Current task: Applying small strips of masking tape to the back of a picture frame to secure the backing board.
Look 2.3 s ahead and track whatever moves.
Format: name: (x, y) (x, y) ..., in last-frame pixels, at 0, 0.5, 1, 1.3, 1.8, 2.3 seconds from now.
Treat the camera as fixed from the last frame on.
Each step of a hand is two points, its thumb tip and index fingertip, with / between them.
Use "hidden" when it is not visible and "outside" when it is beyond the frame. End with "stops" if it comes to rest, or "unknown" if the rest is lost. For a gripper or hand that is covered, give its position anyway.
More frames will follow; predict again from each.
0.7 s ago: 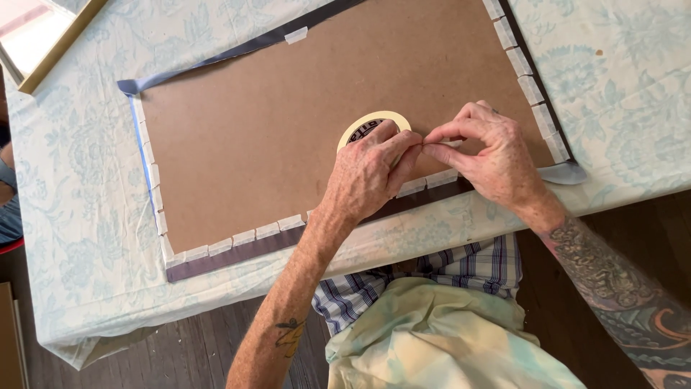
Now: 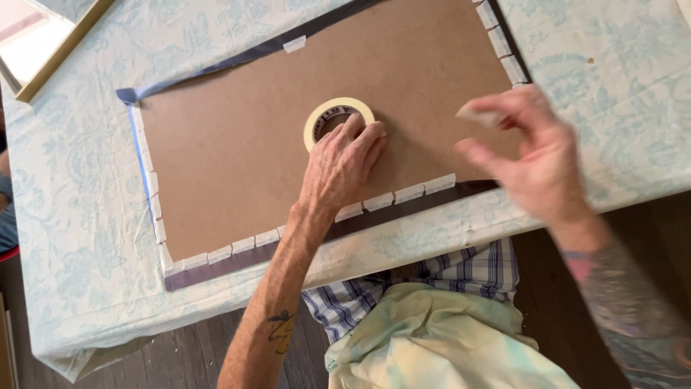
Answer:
masking tape roll: (339, 130) (297, 148) stops
picture frame with brown backing board: (337, 131) (337, 131) (337, 138) (305, 152) (296, 152) (296, 152)
small strip of masking tape: (471, 113) (541, 61) (536, 48) (483, 81) (542, 172) (509, 180)
left hand: (383, 139)/(381, 133) (238, 175)/(203, 157) (146, 222)/(136, 225) (117, 237)/(104, 243) (382, 222)/(372, 199) (440, 217)/(442, 197)
right hand: (465, 144)/(472, 113) (532, 106)/(545, 49) (517, 97)/(537, 43) (471, 148)/(486, 70) (516, 228)/(555, 158) (504, 208)/(522, 172)

